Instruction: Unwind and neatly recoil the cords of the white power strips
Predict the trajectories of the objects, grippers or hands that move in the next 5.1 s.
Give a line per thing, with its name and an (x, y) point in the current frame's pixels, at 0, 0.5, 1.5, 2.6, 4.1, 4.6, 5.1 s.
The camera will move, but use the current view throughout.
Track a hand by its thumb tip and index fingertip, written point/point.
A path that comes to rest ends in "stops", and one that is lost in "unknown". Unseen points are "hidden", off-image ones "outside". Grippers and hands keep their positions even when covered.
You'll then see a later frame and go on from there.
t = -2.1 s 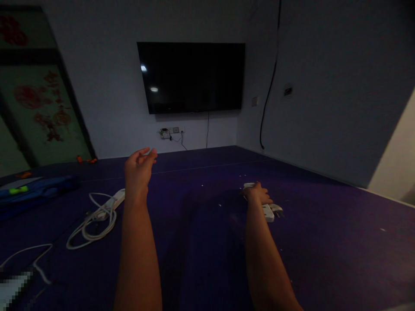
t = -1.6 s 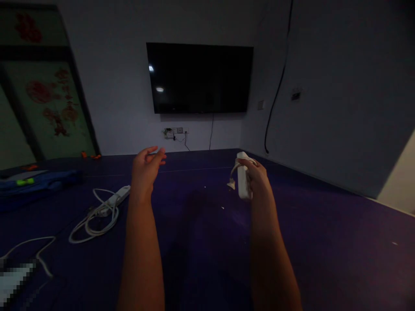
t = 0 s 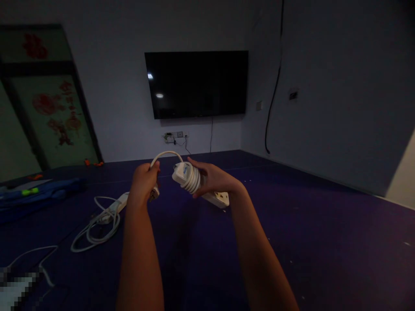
white power strip with cord: (198, 183) (207, 180) (206, 161) (210, 155) (216, 153) (212, 181) (227, 154)
left hand: (160, 164)/(159, 173) (128, 158)/(129, 166) (46, 198)/(46, 203) (202, 178)/(195, 170) (145, 167)/(147, 173) (113, 169)/(117, 167) (133, 177)/(132, 186)
right hand: (193, 198)/(185, 159) (209, 190)/(201, 162) (207, 169)/(205, 152) (203, 162)/(210, 148) (209, 162)/(215, 143) (214, 194)/(203, 180) (221, 163)/(221, 151)

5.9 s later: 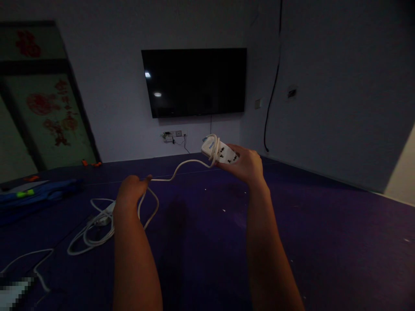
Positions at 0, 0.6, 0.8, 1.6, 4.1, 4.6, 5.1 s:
white power strip with cord: (226, 155) (221, 151) (214, 153) (209, 154) (206, 196) (208, 213) (211, 218)
left hand: (151, 176)/(145, 187) (169, 158)/(159, 166) (196, 163)/(183, 164) (192, 161)/(194, 164) (127, 158)/(128, 165) (141, 151)/(142, 159) (136, 145)/(139, 152)
right hand: (218, 163)/(223, 148) (212, 160)/(220, 145) (205, 160)/(213, 148) (202, 163)/(207, 152) (207, 183)/(199, 189) (203, 203)/(203, 202) (209, 204)/(215, 207)

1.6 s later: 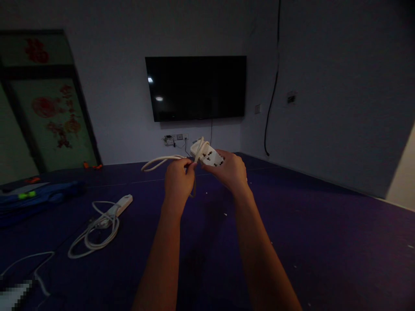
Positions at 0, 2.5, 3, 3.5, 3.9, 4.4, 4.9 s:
white power strip with cord: (211, 157) (208, 199) (210, 216) (213, 222) (216, 223) (215, 224) (210, 225)
left hand: (195, 164)/(196, 168) (131, 160)/(132, 168) (145, 154)/(146, 161) (141, 148)/(144, 154) (146, 147)/(148, 153) (146, 145)/(152, 152) (155, 152)/(159, 160)
right hand: (204, 166)/(209, 156) (208, 186)/(200, 192) (204, 207)/(204, 206) (210, 207)/(216, 210) (217, 215)/(215, 212) (179, 202)/(179, 201) (183, 183)/(181, 187)

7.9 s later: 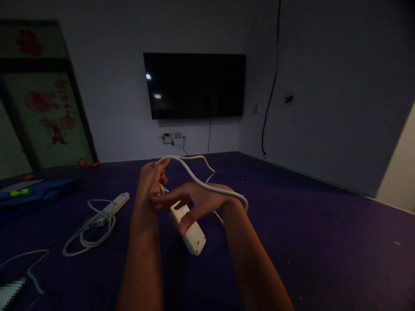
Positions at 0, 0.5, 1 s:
white power strip with cord: (189, 230) (185, 222) (169, 217)
left hand: (170, 160)/(162, 170) (176, 157)/(167, 166) (153, 158)/(141, 165)
right hand: (175, 230)/(152, 203) (188, 171)/(191, 145) (199, 180)/(204, 186)

